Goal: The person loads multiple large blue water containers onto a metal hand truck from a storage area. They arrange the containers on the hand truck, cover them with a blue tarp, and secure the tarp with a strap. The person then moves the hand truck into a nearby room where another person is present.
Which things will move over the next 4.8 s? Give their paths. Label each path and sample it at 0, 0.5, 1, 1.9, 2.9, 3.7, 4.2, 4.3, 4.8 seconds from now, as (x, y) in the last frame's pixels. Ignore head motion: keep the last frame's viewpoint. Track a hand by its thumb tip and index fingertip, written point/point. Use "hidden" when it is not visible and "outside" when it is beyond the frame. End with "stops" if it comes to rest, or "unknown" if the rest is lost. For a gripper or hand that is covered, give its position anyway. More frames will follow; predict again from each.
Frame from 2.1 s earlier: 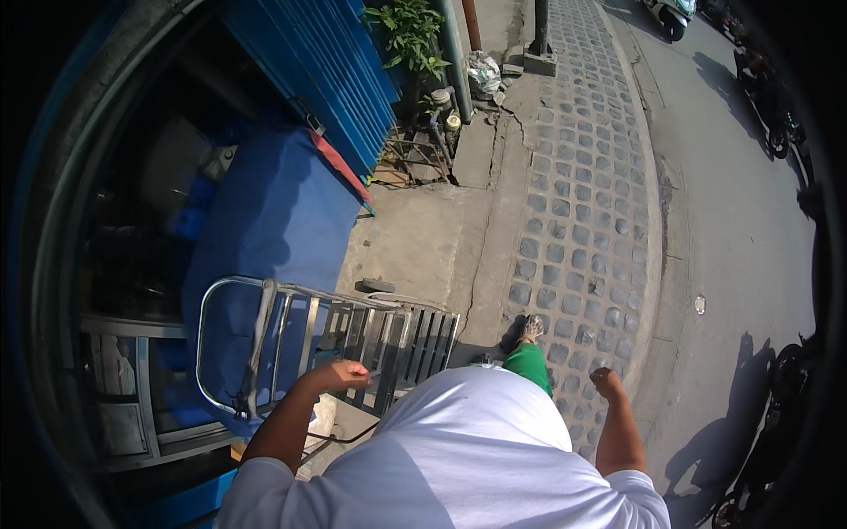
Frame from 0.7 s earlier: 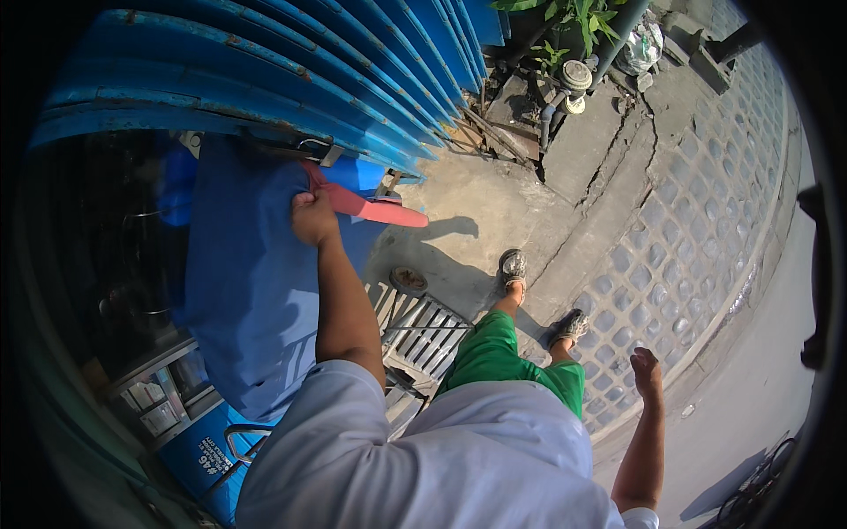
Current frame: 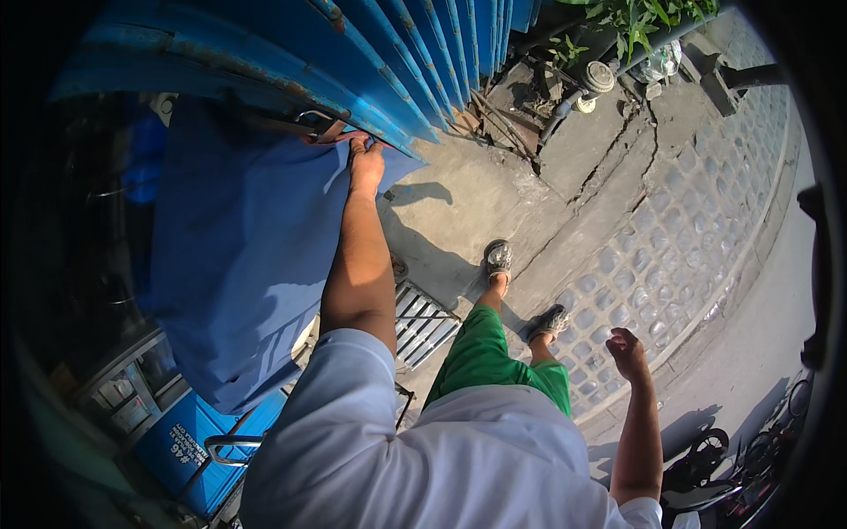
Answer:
red strap: (347, 136) (331, 132) (364, 144) (358, 127) hidden hidden hidden hidden hidden
metal hand truck with slatted steps: (401, 350) (401, 350) (401, 350) (401, 350) (401, 350) (401, 350) (321, 392) (316, 381) (320, 370)
left hand: (371, 141)/(361, 138) (349, 124)/(349, 125) (328, 137)/(346, 137) (375, 158)/(373, 145) (430, 315)/(424, 313) (463, 471)/(463, 467) (353, 468)/(354, 461) (334, 457)/(335, 455) (334, 436)/(337, 426)
right hand: (608, 344)/(613, 332) (600, 332)/(606, 320) (420, 233)/(411, 214) (467, 238)/(473, 225) (592, 311)/(593, 307) (501, 388)/(508, 375) (355, 406)/(371, 405) (350, 404)/(368, 407) (320, 352)/(346, 351)

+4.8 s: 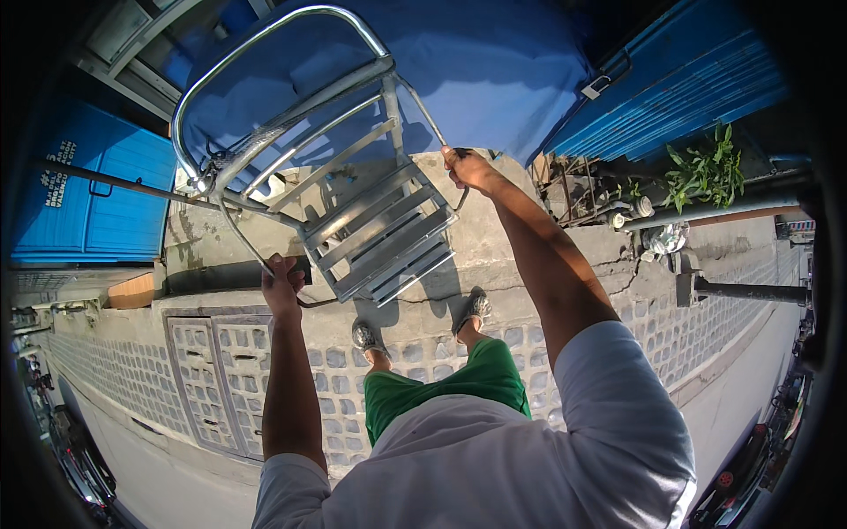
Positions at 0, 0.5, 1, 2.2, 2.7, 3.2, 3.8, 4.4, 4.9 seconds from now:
metal hand truck with slatted steps: (337, 185) (425, 184) (491, 156) (501, 121) (519, 133) (485, 171) stops
left hand: (275, 255)/(278, 255) (316, 223)/(327, 242) (404, 115)/(407, 133) (454, 118)/(445, 130) (490, 117)/(465, 125) (334, 379)/(331, 380) (225, 401)/(235, 404) (221, 406)/(239, 415) (117, 333)/(119, 336)
right hand: (439, 144)/(446, 168) (525, 244)/(520, 264) (581, 203)/(571, 217) (606, 139)/(601, 151) (621, 159)/(614, 169) (483, 222)/(490, 215) (195, 200)/(198, 194) (74, 85)/(84, 75) unknown

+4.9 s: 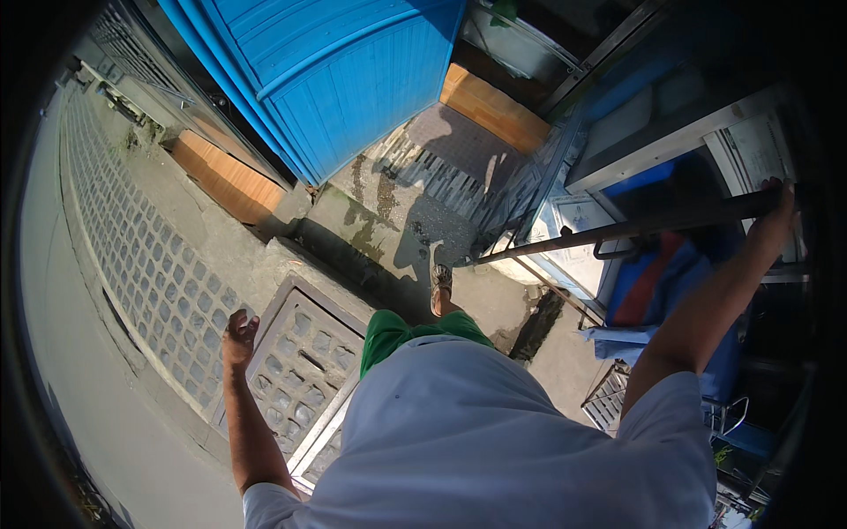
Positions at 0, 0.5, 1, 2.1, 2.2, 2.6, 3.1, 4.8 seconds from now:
aluminum-framed glass door with push bar: (529, 33) (529, 33) (529, 33) (541, 3) outside outside outside outside
left hand: (257, 319)/(245, 312) (391, 179)/(385, 173) (471, 18)/(472, 11) (460, 8)/outside (463, 8)/(452, 0) (461, 12)/(450, 3) (444, 17)/(439, 12) (479, 32)/(471, 29)

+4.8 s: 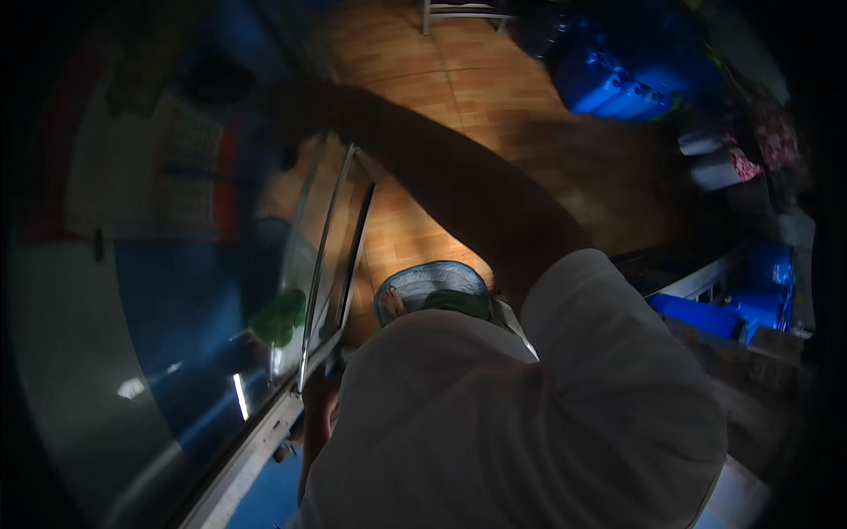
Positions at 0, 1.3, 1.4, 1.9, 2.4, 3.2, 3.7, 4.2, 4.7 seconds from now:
aluminum-framed glass door with push bar: (318, 258) (531, 359) stops
left hand: (341, 374)/(321, 362) (428, 59)/(422, 56) (463, 46)/(455, 42) (539, 61)/(529, 54) (639, 126)/(637, 121) (616, 130)/(617, 130) (603, 149)/(604, 156) (622, 166)/(622, 169) (628, 155)/(624, 151)
right hand: (268, 128)/(264, 102) (487, 221)/(484, 231) (459, 216)/(458, 234) (491, 188)/(473, 191) (539, 151)/(531, 157) (485, 168)/(481, 170) (498, 216)/(492, 225) (599, 239)/(594, 246) (717, 333)/(717, 342)

